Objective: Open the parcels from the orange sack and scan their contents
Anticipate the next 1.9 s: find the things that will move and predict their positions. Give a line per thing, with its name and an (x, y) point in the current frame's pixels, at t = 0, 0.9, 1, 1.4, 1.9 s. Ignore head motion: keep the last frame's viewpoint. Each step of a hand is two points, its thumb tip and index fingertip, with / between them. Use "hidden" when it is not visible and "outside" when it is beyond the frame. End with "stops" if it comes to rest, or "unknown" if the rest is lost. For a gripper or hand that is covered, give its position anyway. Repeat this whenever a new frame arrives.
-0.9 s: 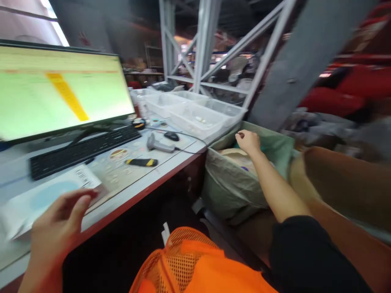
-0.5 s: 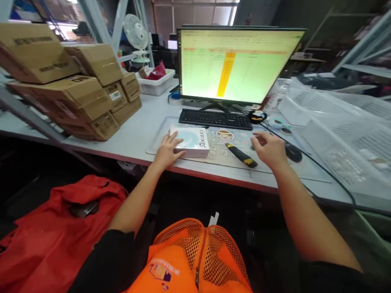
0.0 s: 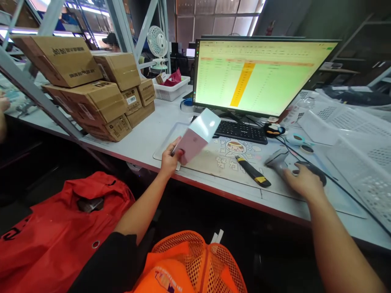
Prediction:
small white product box: (197, 136) (217, 150) (216, 149) stops
gray handheld barcode scanner: (280, 163) (280, 152) (278, 150) (284, 157) (290, 163)
left hand: (182, 149)/(182, 143) (202, 152)/(204, 156) (200, 152)/(202, 155) (198, 155)/(200, 155) (199, 156)/(201, 154)
right hand: (282, 167)/(296, 165) (274, 161)/(277, 160) (274, 160)/(277, 159) (263, 147)/(267, 141) (241, 136)/(241, 133)

